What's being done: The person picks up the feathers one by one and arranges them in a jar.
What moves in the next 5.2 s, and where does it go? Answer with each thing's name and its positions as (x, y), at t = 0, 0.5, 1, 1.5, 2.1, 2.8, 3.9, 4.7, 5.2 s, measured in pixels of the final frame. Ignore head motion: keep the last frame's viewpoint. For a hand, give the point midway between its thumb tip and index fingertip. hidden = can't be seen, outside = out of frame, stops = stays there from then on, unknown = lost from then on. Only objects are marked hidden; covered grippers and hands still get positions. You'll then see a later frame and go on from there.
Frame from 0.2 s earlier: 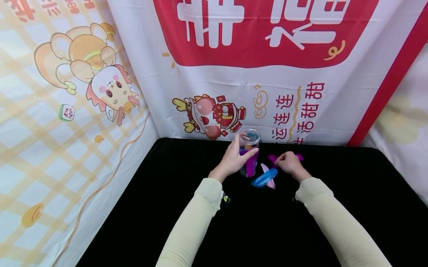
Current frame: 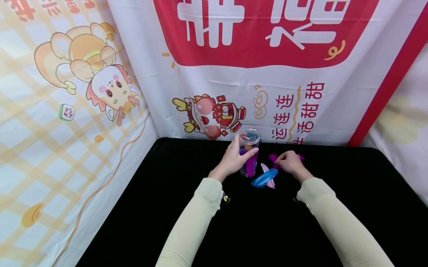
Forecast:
ragged magenta feather: (275, 160) (276, 158) (280, 155) (279, 152) (279, 147) (277, 142) (274, 135) (271, 129) (271, 126)
right hand: (273, 163) (273, 157) (277, 153) (277, 150) (277, 147) (275, 143) (272, 135) (270, 129) (270, 126)

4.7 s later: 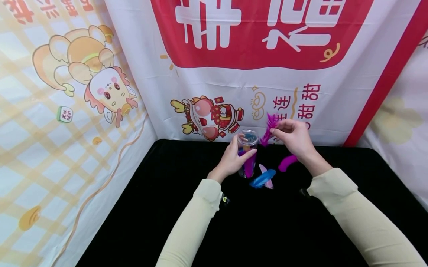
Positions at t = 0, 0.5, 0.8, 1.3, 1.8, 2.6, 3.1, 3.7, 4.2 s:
ragged magenta feather: (269, 130) (268, 127) (268, 124) (265, 121) (257, 120) (252, 132) (250, 136) stops
right hand: (268, 130) (267, 126) (267, 124) (264, 122) (255, 120) (250, 132) stops

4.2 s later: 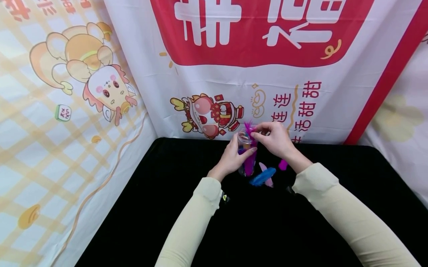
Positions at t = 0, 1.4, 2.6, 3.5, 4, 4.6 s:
ragged magenta feather: (249, 136) (247, 145) hidden hidden hidden hidden
right hand: (248, 133) (247, 130) (256, 133) (268, 138) (277, 143) (285, 146)

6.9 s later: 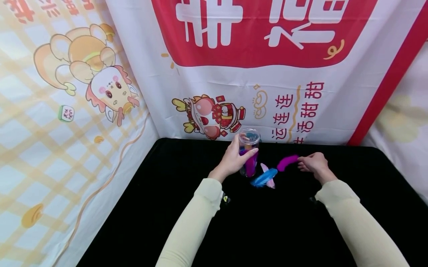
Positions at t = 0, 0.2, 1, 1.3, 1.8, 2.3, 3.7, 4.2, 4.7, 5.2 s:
smooth curved magenta feather: (287, 161) (286, 162) (286, 158) (285, 156) (285, 152) (283, 150) (277, 139) (276, 129) (270, 119) (261, 116)
right hand: (295, 159) (293, 159) (289, 157) (287, 154) (286, 149) (284, 147) (278, 137) (276, 127) (270, 118) (262, 114)

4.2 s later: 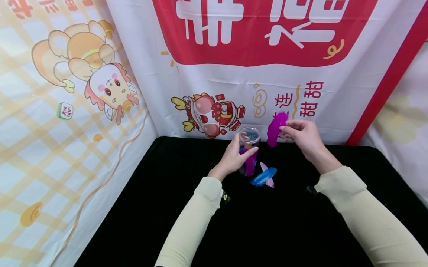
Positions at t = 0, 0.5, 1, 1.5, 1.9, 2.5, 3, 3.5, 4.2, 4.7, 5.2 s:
smooth curved magenta feather: (276, 128) (270, 118) (261, 115) (256, 120) (254, 126) (250, 134) (245, 149) stops
right hand: (276, 126) (271, 117) (262, 112) (257, 118) (255, 124) (251, 132) (251, 131) (252, 129) (263, 135) (266, 144) (265, 150)

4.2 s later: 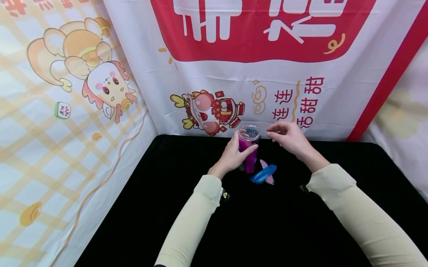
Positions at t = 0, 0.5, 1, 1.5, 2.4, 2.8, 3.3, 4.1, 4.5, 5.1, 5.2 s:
light pink feather: (267, 172) (267, 172) (267, 172) (267, 172) (267, 172) (266, 172) (267, 171) (274, 160) (276, 156) (279, 148) (279, 147)
right hand: (263, 132) (265, 141) (265, 147) (265, 151) (261, 161) (261, 163) (261, 160) (269, 150) (273, 145) (278, 137) (277, 136)

